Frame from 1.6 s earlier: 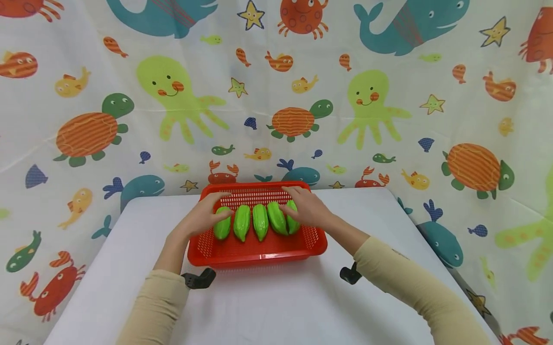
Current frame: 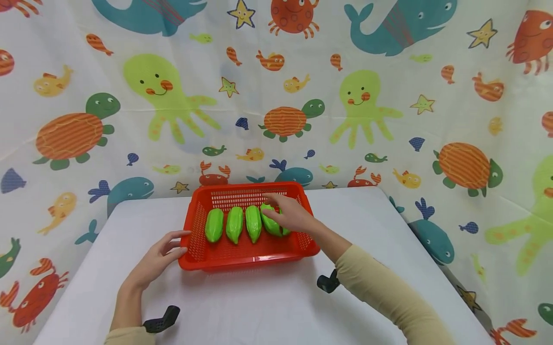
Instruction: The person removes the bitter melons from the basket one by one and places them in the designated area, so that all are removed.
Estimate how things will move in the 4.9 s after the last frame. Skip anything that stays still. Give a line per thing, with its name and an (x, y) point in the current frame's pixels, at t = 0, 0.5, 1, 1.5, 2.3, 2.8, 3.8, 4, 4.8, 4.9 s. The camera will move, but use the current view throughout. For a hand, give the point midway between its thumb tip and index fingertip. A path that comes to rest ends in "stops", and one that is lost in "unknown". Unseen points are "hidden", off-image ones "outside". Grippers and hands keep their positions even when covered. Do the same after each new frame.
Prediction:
right hand: (258, 205) (237, 197) (212, 193) (204, 203) (206, 211) (205, 216) (202, 218) stops

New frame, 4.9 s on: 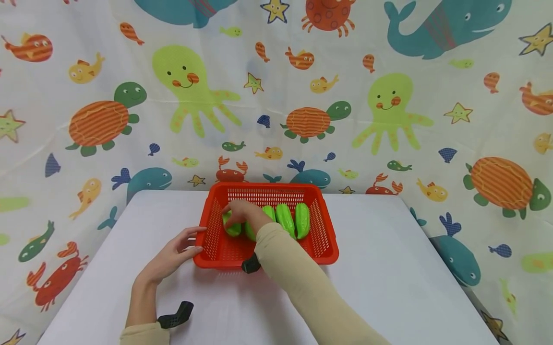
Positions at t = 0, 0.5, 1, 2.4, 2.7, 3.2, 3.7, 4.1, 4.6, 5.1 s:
green bitter melon: (232, 221) (230, 217) (231, 216) (257, 195) (275, 194) (306, 195) (328, 194) (340, 200) (347, 218) (348, 220)
right hand: (218, 221) (217, 217) (218, 215) (247, 191) (266, 189) (300, 188) (324, 188) (336, 195) (342, 212) (343, 214)

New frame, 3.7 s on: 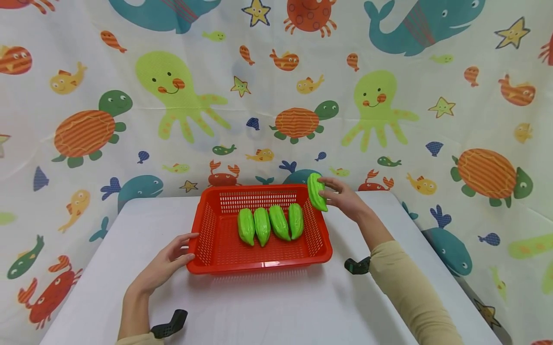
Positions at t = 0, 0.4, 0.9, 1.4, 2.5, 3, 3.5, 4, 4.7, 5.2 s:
green bitter melon: (317, 193) (330, 198) (339, 216) (340, 217) (338, 215) (332, 214) stops
right hand: (315, 187) (326, 194) (334, 211) (335, 212) (335, 210) (341, 202) (339, 190) (325, 178) (306, 167) (291, 164)

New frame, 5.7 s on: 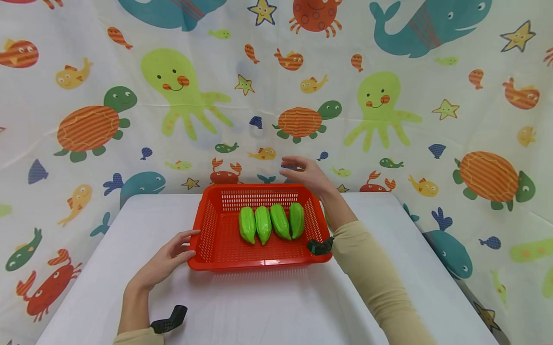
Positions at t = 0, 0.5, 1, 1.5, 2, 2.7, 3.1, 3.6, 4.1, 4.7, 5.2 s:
green bitter melon: (247, 224) (247, 224) (247, 224) (247, 224) (247, 224) (247, 224) (247, 224) (242, 226) (238, 226) (234, 222) (231, 221)
right hand: (276, 165) (260, 175) (252, 182) (246, 188) (242, 193) (238, 201) (238, 208) (232, 218) (230, 220) (225, 218) (223, 218)

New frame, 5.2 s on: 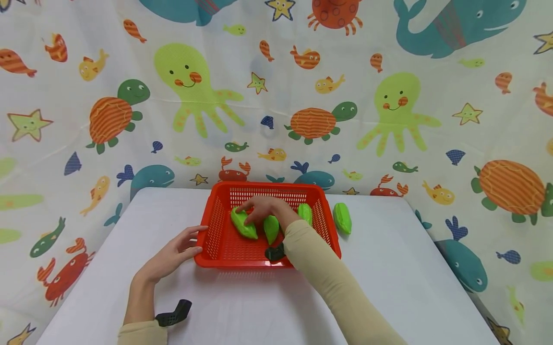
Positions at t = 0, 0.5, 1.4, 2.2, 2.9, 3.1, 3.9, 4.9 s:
green bitter melon: (244, 223) (243, 224) (242, 227) (241, 222) (244, 209) (246, 207) (261, 196) (320, 198)
right hand: (234, 220) (231, 220) (229, 224) (228, 218) (232, 203) (234, 201) (252, 188) (316, 190)

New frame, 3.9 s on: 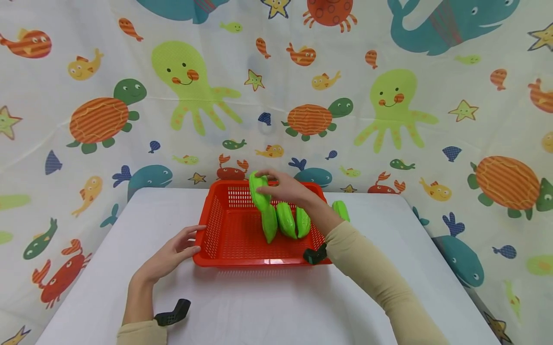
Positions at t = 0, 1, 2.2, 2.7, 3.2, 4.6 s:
green bitter melon: (259, 192) (320, 192) (360, 206) (359, 213) stops
right hand: (251, 183) (313, 185) (356, 201) (353, 207) (350, 208) (358, 201)

